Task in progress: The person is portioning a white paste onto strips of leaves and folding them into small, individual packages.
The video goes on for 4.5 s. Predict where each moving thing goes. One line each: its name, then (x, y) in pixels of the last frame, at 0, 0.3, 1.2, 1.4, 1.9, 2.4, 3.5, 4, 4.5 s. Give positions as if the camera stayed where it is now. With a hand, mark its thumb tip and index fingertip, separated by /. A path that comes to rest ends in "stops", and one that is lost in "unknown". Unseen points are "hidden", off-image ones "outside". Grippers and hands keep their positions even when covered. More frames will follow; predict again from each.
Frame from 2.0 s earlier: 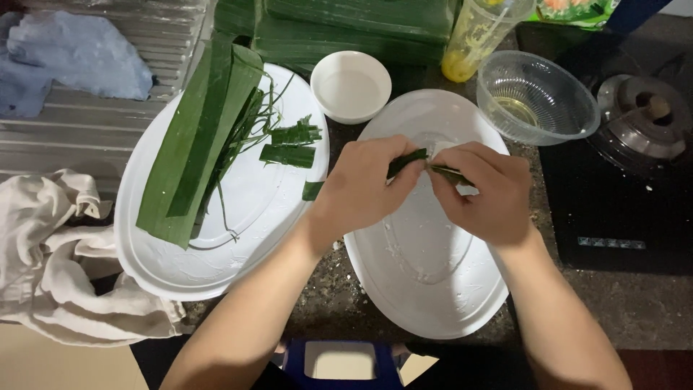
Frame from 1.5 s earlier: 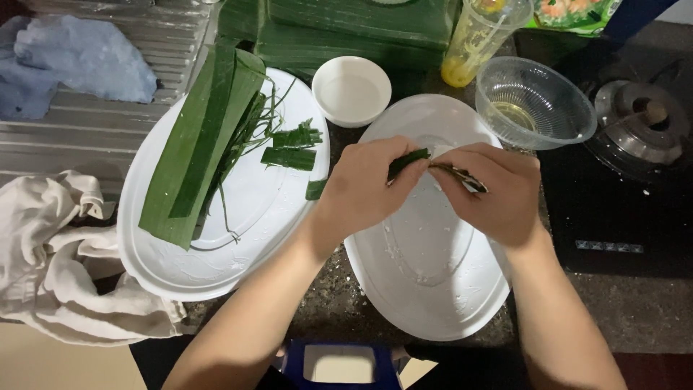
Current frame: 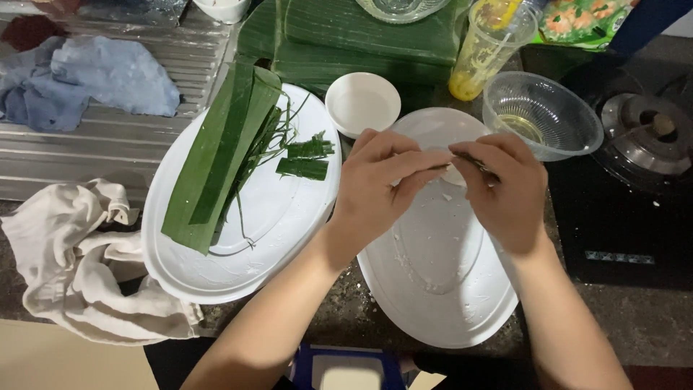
small folded banana leaf packet: (474, 165) (468, 158) (511, 149) (519, 149) (508, 150) (493, 168) (459, 185) (458, 164) (458, 167)
banana leaf wrapping strip: (436, 167) (437, 165) (444, 177) (449, 185) (442, 189) (451, 191) (432, 185) (440, 181) (438, 186)
left hand: (439, 161)/(449, 159) (442, 165)/(446, 149) (440, 170)/(453, 151) (446, 177)/(462, 161) (440, 181)/(453, 160) (447, 186)/(462, 162) (434, 155)/(431, 119) (434, 150)/(437, 122) (430, 148)/(447, 151)
right hand: (463, 148)/(458, 146) (467, 149)/(461, 135) (522, 147)/(509, 147) (524, 150)/(518, 149) (512, 142)/(504, 148) (482, 163)/(481, 155) (455, 182)/(453, 175) (464, 171)/(463, 170) (462, 175)/(461, 169)

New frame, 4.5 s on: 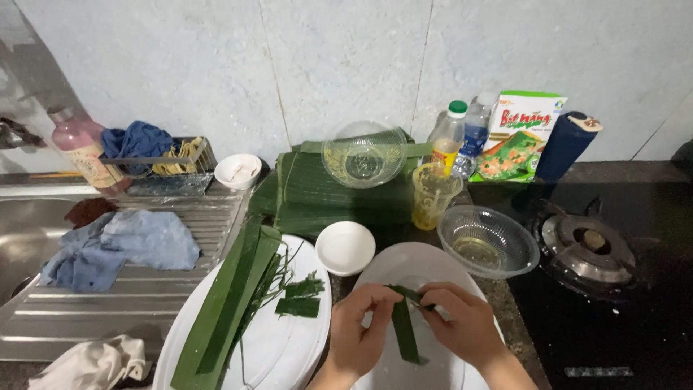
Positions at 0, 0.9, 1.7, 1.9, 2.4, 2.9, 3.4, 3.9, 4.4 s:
small folded banana leaf packet: (422, 301) (414, 295) (416, 304) (417, 297) (419, 299) (418, 299) (420, 294) (421, 280) (420, 280)
banana leaf wrapping strip: (404, 323) (359, 260) (382, 338) (384, 343) (388, 346) (394, 348) (413, 337) (428, 300) (425, 303)
left hand: (387, 297)/(400, 298) (377, 283)/(373, 302) (391, 312)/(405, 291) (401, 304)/(414, 296) (406, 315)/(413, 299) (409, 318)/(413, 306) (398, 309)/(422, 306) (421, 321)/(428, 319) (418, 317)/(418, 310)
right hand: (428, 307)/(424, 303) (420, 302)/(425, 298) (413, 313)/(419, 286) (410, 314)/(416, 289) (417, 307)/(414, 291) (420, 303)/(417, 298) (433, 296)/(427, 287) (436, 289)/(436, 282) (440, 292)/(435, 283)

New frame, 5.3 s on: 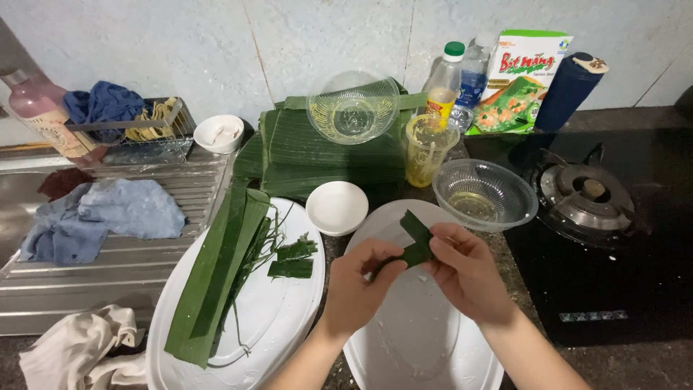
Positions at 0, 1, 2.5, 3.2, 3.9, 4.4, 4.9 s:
small folded banana leaf packet: (417, 232) (390, 271) (398, 268) (412, 257) (412, 250) (412, 255) (391, 274)
banana leaf wrapping strip: (409, 257) (381, 235) (396, 268) (403, 273) (407, 251) (400, 252) (382, 258)
left hand: (399, 263)/(401, 254) (370, 260)/(388, 244) (382, 266)/(402, 250) (396, 274)/(409, 271) (388, 260)/(401, 265) (377, 244)/(398, 265) (398, 258)/(397, 267)
right hand: (436, 242)/(432, 232) (404, 273)/(397, 257) (407, 267)/(400, 256) (429, 249)/(418, 243) (428, 249)/(423, 235) (420, 263)/(419, 246) (406, 276)/(399, 266)

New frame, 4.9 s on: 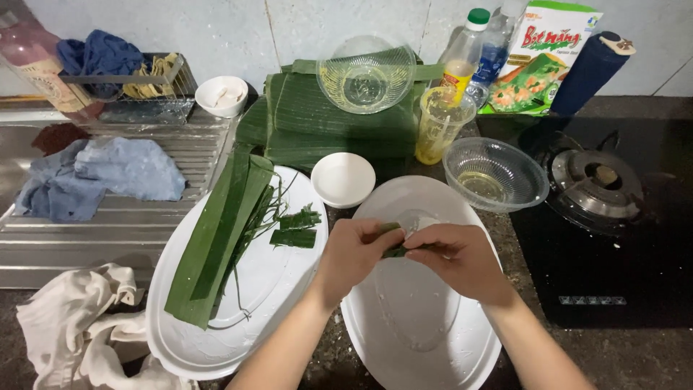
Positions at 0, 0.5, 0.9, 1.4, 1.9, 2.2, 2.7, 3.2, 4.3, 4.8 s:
small folded banana leaf packet: (398, 248) (397, 247) (406, 247) (416, 242) (416, 243) (416, 236) (416, 237) (417, 236) (410, 232) (410, 228)
left hand: (408, 232)/(405, 241) (406, 230)/(406, 230) (396, 232)/(407, 233) (405, 243)/(415, 237) (406, 248)/(419, 236) (406, 237)/(413, 228) (402, 238)/(405, 231) (405, 234)/(402, 224) (392, 230)/(391, 213) (392, 232)/(389, 212)
right hand: (413, 250)/(408, 240) (413, 253)/(407, 246) (406, 250)/(403, 235) (413, 244)/(408, 233) (424, 238)/(418, 229) (426, 235)/(414, 229) (425, 239)/(415, 227) (422, 233)/(416, 224) (430, 233)/(422, 225) (430, 227)/(422, 222)

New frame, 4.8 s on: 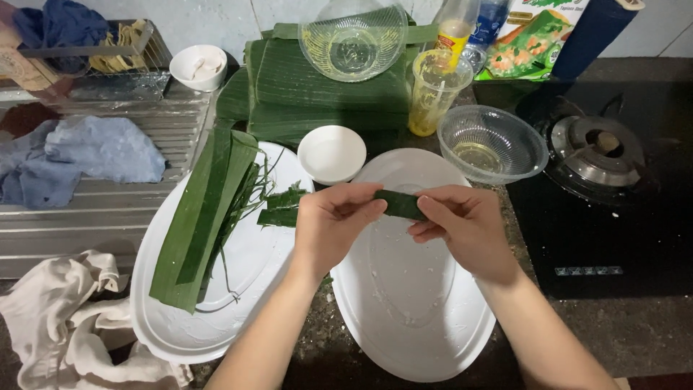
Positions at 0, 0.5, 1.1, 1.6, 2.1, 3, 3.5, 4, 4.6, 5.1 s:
small folded banana leaf packet: (402, 205) (404, 220) (402, 237) (463, 177) (484, 165) (517, 141) (448, 171) (401, 211) (408, 217) (409, 214)
left hand: (382, 209)/(379, 188) (382, 217)/(385, 195) (390, 224)/(384, 194) (378, 204)/(377, 187) (395, 223)/(397, 208) (400, 229)/(400, 213) (400, 215)/(397, 192) (398, 211)/(394, 194) (400, 212)/(398, 209) (395, 211)/(397, 204)
right hand: (422, 203)/(415, 198) (420, 200)/(403, 204) (402, 221)/(396, 213) (482, 167)/(478, 170) (506, 152)/(498, 155) (538, 150)/(532, 156) (472, 171)/(475, 168) (410, 211)/(414, 203) (410, 211)/(409, 209) (405, 217)/(415, 207)

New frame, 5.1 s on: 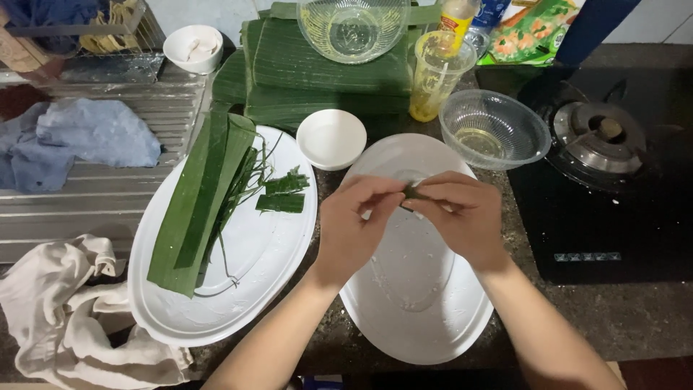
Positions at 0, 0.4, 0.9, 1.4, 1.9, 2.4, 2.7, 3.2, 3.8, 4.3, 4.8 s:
small folded banana leaf packet: (412, 197) (414, 199) (407, 204) (417, 202) (412, 197) (418, 193) (420, 190) (418, 192) (424, 189) (415, 201) (415, 209)
thin banana leaf string: hidden hidden hidden hidden hidden (256, 174) (254, 176) (223, 130) (220, 147) (209, 128) hidden
left hand: (397, 194)/(400, 186) (412, 203)/(410, 193) (399, 199)/(402, 197) (403, 200)/(403, 203) (337, 174)/(346, 171) (227, 202)/(236, 203) (236, 183)/(240, 183) (205, 130)/(204, 129) (199, 141)/(218, 146) (195, 123)/(206, 126) (209, 91)/(198, 92)
right hand: (407, 200)/(417, 190) (412, 204)/(419, 189) (414, 203)/(411, 191) (427, 190)/(426, 188) (422, 190)/(421, 187) (429, 187)/(431, 185) (433, 185)/(435, 182) (432, 188)/(433, 184) (437, 184)/(439, 177) (427, 193)/(428, 193) (429, 200)/(425, 201)

